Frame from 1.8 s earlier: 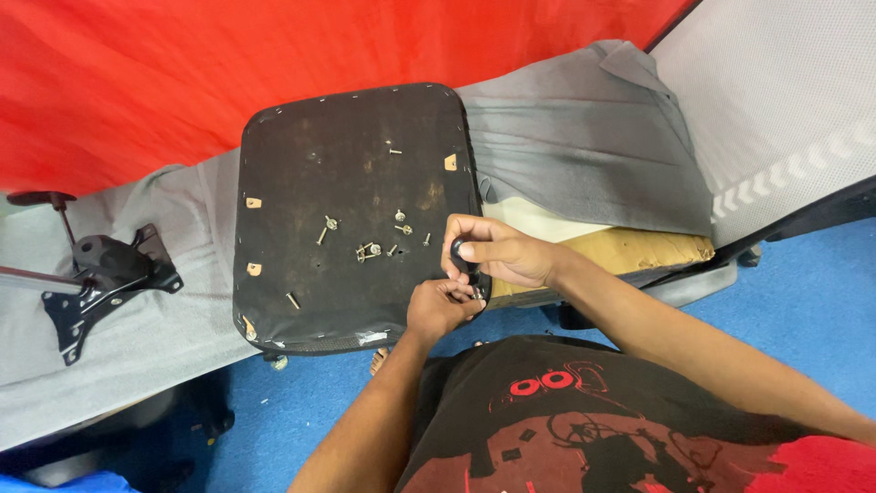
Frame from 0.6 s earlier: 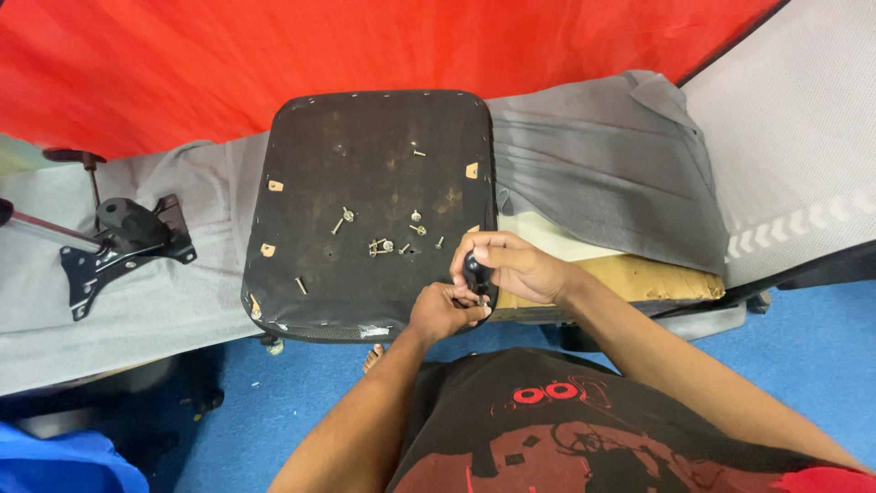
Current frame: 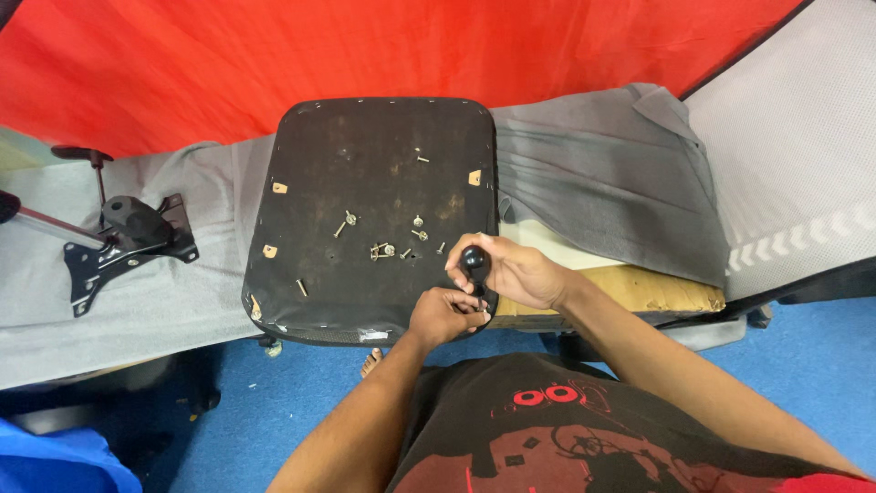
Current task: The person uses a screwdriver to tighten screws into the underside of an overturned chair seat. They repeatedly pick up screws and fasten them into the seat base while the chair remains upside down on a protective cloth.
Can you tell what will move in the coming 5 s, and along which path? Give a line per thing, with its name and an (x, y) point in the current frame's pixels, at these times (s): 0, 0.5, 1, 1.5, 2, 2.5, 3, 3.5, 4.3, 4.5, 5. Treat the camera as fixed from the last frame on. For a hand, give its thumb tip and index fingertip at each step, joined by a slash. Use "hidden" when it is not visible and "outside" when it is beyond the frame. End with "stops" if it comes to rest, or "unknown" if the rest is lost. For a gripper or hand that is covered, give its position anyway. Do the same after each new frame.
black-handled screwdriver: (475, 266) (470, 275) (492, 280) (483, 279) (473, 282) (492, 262) (467, 274) (466, 262) (401, 273) hidden hidden
left hand: (485, 317)/(483, 309) (485, 319)/(480, 314) (490, 317)/(481, 314) (489, 317)/(486, 313) (490, 317)/(479, 318) (493, 316)/(485, 315) (471, 318)/(466, 315) (469, 312)/(475, 307) (460, 310)/(461, 307) (460, 315)/(454, 308) (467, 325)/(466, 292)
right hand: (486, 238)/(459, 269) (471, 268)/(470, 264) (497, 270)/(484, 280) (474, 263)/(471, 281) (456, 263)/(460, 270) (474, 237)/(461, 228) (466, 265)/(436, 254) (470, 235)/(457, 239) (437, 237)/(426, 218) (417, 235)/(390, 217) (407, 239)/(383, 227)

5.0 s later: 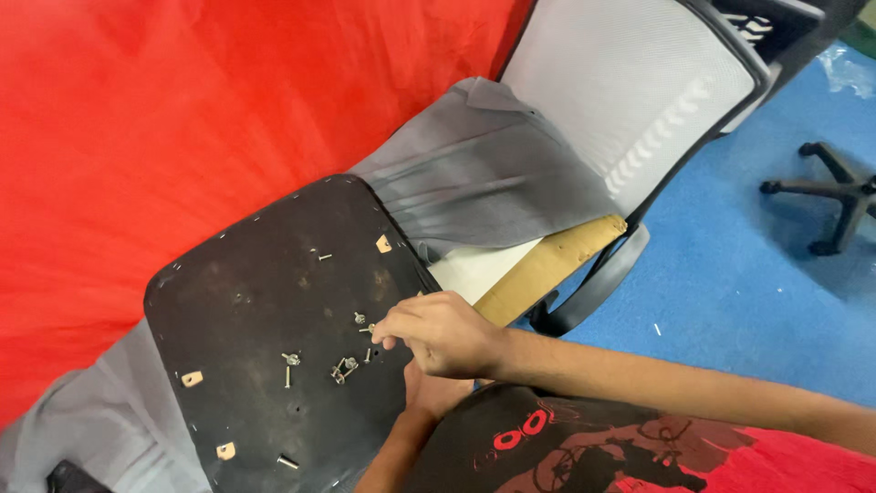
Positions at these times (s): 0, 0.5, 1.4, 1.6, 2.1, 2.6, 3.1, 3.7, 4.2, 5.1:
black-handled screwdriver: hidden hidden hidden hidden hidden (465, 352) (467, 322) (460, 315) (477, 314) (482, 326)
left hand: (482, 365)/(461, 334) (483, 356)/(466, 330) (479, 360)/(475, 359) (480, 355)/(478, 362) (480, 349)/(478, 360) (491, 352)/(489, 349) (492, 354)/(490, 355) (494, 351)/(488, 354) (492, 351)/(482, 354) (489, 351)/(480, 349)
right hand: (408, 330)/(382, 335) (436, 336)/(412, 345) (484, 377)/(467, 357) (471, 373)/(469, 363) (453, 368)/(435, 350) (410, 324)/(400, 336) (455, 305)/(430, 307) (458, 288)/(443, 310) (474, 282)/(465, 302) (475, 307)/(472, 332)

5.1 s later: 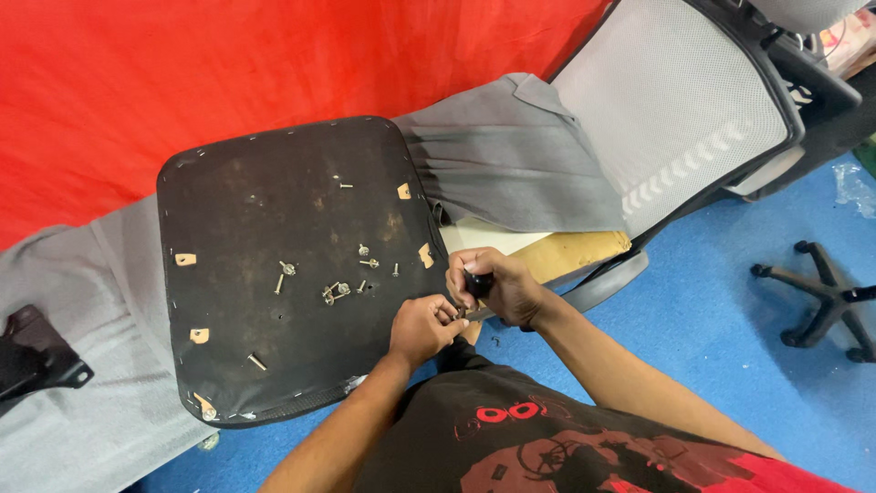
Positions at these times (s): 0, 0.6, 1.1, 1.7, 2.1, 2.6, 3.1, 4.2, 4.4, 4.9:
black-handled screwdriver: (476, 285) (461, 299) (484, 287) (486, 293) (484, 292) (463, 292) (468, 294) (480, 281) (481, 279) (472, 280)
right hand: (474, 265)/(463, 290) (467, 292)/(459, 287) (490, 266)/(478, 281) (490, 274)/(481, 286) (492, 269)/(482, 281) (467, 275)/(452, 285) (464, 280)/(473, 278) (491, 258)/(484, 263) (490, 257)/(483, 252) (469, 260)/(478, 256)

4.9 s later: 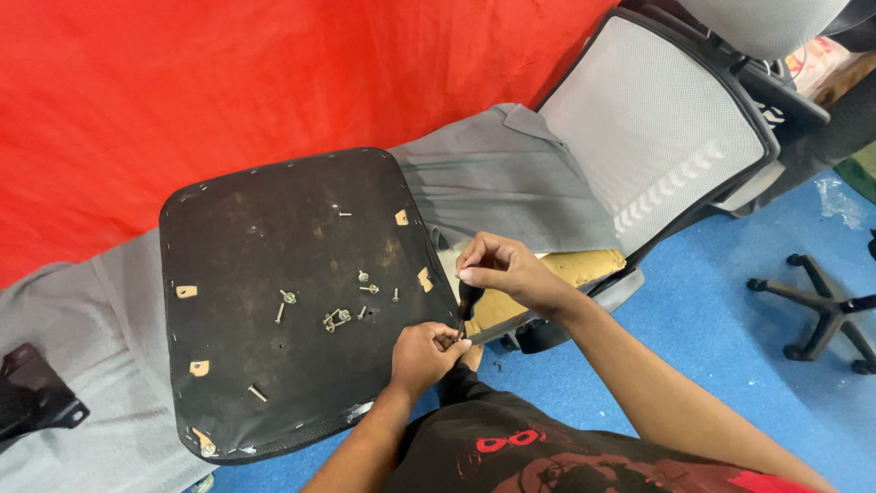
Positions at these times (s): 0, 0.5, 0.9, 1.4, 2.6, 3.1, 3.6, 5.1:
black-handled screwdriver: (469, 294) (469, 317) (471, 311) (479, 314) (478, 330) (482, 326) (489, 300) (489, 310)
left hand: (467, 344)/(458, 337) (472, 342)/(462, 338) (473, 349)/(461, 335) (466, 347)/(460, 334) (459, 347)/(448, 337) (459, 342)/(439, 348) (468, 351)/(448, 341) (471, 358)/(455, 352)
right hand: (466, 275)/(475, 271) (463, 310)/(459, 308) (470, 302)/(478, 294) (481, 298)/(487, 287) (471, 324)/(473, 312) (477, 301)/(458, 333) (482, 268)/(471, 293) (465, 285)/(458, 302)

